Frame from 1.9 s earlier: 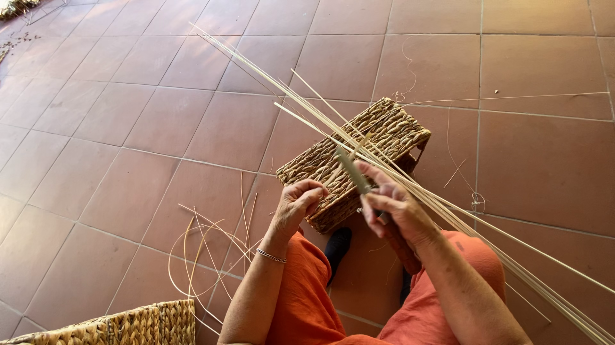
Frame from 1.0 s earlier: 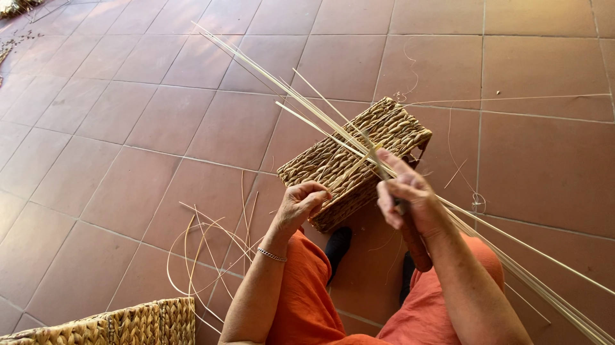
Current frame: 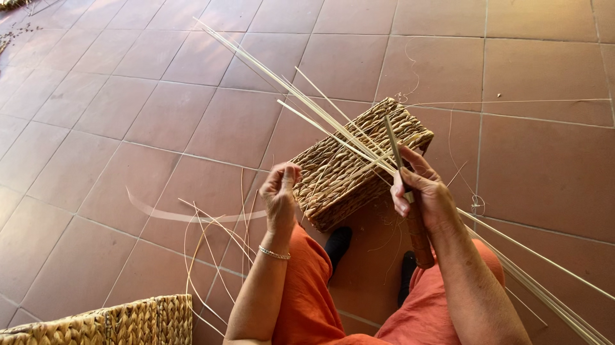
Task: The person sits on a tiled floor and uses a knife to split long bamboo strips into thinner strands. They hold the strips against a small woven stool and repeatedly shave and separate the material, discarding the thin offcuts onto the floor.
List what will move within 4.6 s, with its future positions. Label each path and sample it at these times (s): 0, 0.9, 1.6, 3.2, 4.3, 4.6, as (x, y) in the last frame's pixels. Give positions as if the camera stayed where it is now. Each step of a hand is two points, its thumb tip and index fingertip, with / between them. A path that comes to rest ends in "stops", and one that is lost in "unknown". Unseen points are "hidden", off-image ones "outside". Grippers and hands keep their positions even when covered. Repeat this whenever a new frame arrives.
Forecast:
knife with wooden handle: (407, 192) (371, 211) (437, 180) (380, 184) (342, 215) (350, 216)
thin bamboo strip: (322, 172) (353, 185) (330, 168) hidden hidden hidden
thin bamboo strip: hidden hidden hidden hidden (260, 257) (122, 338)
left hand: (292, 166)/(300, 167) (345, 195)/(346, 187) (316, 187)/(318, 180) (112, 187)/(105, 194) (241, 313)/(250, 305) outside
right hand: (403, 169)/(395, 145) (361, 193)/(356, 186) (442, 151)/(431, 132) (368, 170)/(370, 153) (326, 176)/(320, 178) (326, 172)/(331, 187)

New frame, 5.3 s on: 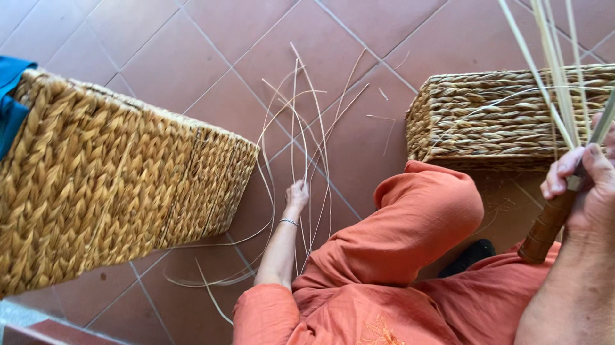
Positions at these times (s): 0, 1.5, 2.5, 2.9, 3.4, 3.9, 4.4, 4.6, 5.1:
knife with wooden handle: (575, 182) (614, 217) outside (560, 204) outside outside (568, 203) (592, 205) outside
thin bamboo strip: (305, 177) (597, 161) (598, 162) (570, 164) (609, 163) outside (572, 165) (588, 167) (609, 157)
left hand: (312, 172)/(311, 171) (513, 149)/(521, 146) (496, 150)/(505, 148) (537, 168)/(545, 159) (500, 149)/(508, 145) (478, 124)/(479, 121) (536, 163)/(543, 156) (526, 156)/(530, 154) (474, 130)/(477, 128)
right hand: (594, 148)/(596, 126) outside outside (585, 175)/(577, 166) outside outside (595, 175)/(592, 169) outside/(614, 171) outside

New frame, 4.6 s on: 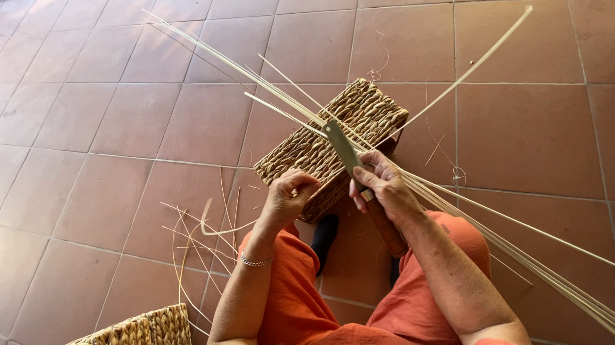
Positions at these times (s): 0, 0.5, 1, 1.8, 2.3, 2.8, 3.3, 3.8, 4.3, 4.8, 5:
knife with wooden handle: (364, 190) (391, 174) (358, 191) (382, 179) (360, 188) (371, 182) (384, 176) (393, 174) (415, 168) (354, 203) (370, 194)
thin bamboo strip: (346, 171) (348, 159) (347, 168) (346, 160) (343, 170) (330, 171) (327, 170) (325, 175) (291, 179) (328, 187) (330, 186)
left hand: (318, 186)/(318, 184) (281, 192)/(282, 189) (309, 195)/(308, 177) (286, 192)/(286, 190) (307, 194)/(308, 175) (305, 188)/(306, 186) (293, 191)/(295, 181) (296, 189)/(295, 186) (292, 179)/(295, 178) (328, 188)/(331, 186) (325, 191)/(328, 189)
right hand: (358, 168)/(356, 164) (387, 151)/(385, 146) (353, 170)/(353, 167) (378, 155)/(377, 151) (357, 166)/(357, 163) (366, 161)/(365, 157) (379, 153)/(380, 149) (391, 151)/(390, 147) (416, 145)/(406, 129) (344, 184)/(340, 182) (360, 174)/(357, 176)

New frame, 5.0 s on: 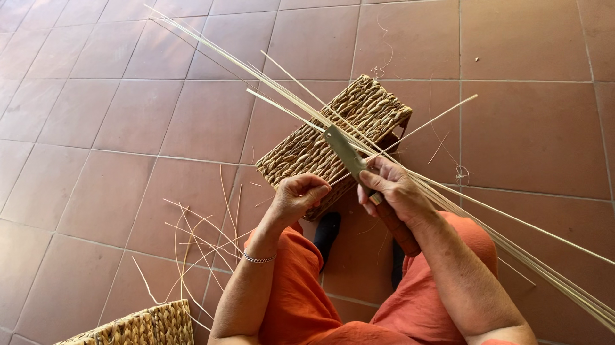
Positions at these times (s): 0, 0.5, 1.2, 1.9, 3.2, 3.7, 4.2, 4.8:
knife with wooden handle: (372, 193) (400, 178) (456, 157) (442, 155) (378, 186) (404, 173) (421, 168) (367, 202)
thin bamboo strip: (332, 184) (331, 180) (290, 181) (354, 160) (346, 172) (359, 164) (356, 164) (328, 167)
left hand: (326, 189)/(329, 187) (308, 193)/(311, 192) (288, 185)/(292, 184) (303, 182)/(304, 178) (321, 189)/(324, 193) (298, 196)/(302, 199) (279, 200)/(283, 202) (307, 183)/(310, 185)
right hand: (362, 172)/(359, 174) (397, 156)/(392, 155) (457, 131)/(440, 129) (444, 129)/(437, 124) (370, 165)/(371, 161) (399, 150)/(399, 146) (418, 145)/(417, 141) (360, 183)/(349, 162)

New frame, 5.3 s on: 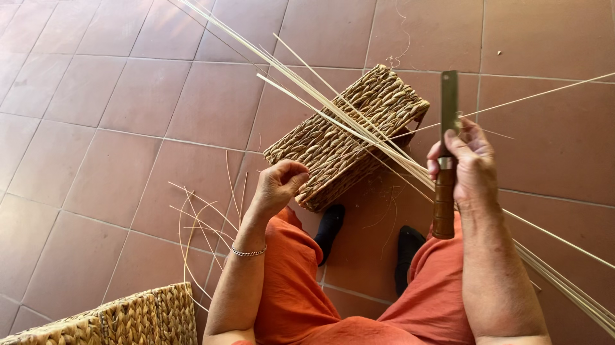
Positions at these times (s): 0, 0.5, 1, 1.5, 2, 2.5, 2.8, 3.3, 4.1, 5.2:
knife with wooden handle: (446, 158) (356, 205) (351, 205) (367, 191) (395, 173) (421, 161) (374, 184) (370, 189) (366, 189) (428, 163)
thin bamboo strip: (370, 146) (334, 180) (333, 176) (342, 171) (354, 160) (361, 152) (354, 162) (342, 171) (339, 174) (336, 167)
left hand: (309, 175)/(309, 170) (328, 180)/(333, 175) (327, 181)/(330, 174) (324, 184)/(325, 182) (307, 188)/(309, 187) (289, 186)/(292, 183) (319, 191)/(321, 178) (322, 183)/(326, 180) (321, 185)/(324, 173) (295, 186)/(298, 180)
right hand: (445, 132)/(442, 119) (346, 184)/(339, 172) (340, 184)/(335, 175) (358, 169)/(359, 164) (389, 151)/(390, 144) (417, 138)/(418, 131) (371, 161)/(371, 156) (363, 166)/(364, 161) (362, 167)/(361, 164) (430, 137)/(431, 132)

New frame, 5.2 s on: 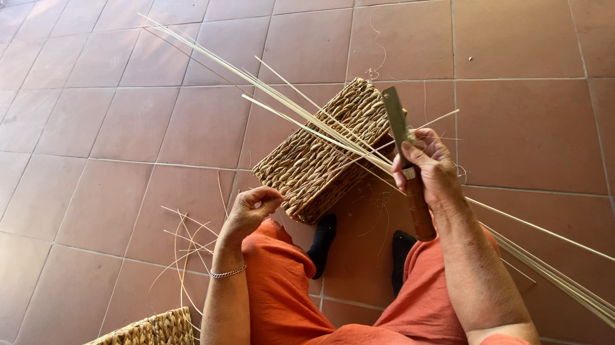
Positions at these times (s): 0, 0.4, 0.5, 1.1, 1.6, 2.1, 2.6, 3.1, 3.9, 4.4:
knife with wooden handle: (407, 168) (442, 154) (441, 155) (405, 176) (398, 182) (396, 181) (376, 202) (383, 194) (365, 192) (387, 175)
thin bamboo strip: (322, 178) (280, 189) (266, 185) (260, 167) (267, 164) (261, 170) (244, 209) (343, 149) (351, 164) (345, 164)
left hand: (284, 200)/(286, 194) (276, 193)/(276, 189) (268, 184)/(267, 183) (235, 163)/(245, 161) (225, 161)/(214, 151) (257, 167)/(216, 124) (273, 190)/(283, 178) (306, 153)/(314, 147) (333, 177)/(332, 174) (296, 188)/(296, 186)
right hand: (406, 143)/(407, 139) (446, 126)/(444, 124) (443, 128)/(445, 113) (409, 141)/(410, 119) (381, 160)/(401, 125) (391, 157)/(389, 134) (368, 185)/(351, 162) (377, 174)/(359, 147) (357, 167)/(352, 167) (380, 151)/(377, 149)

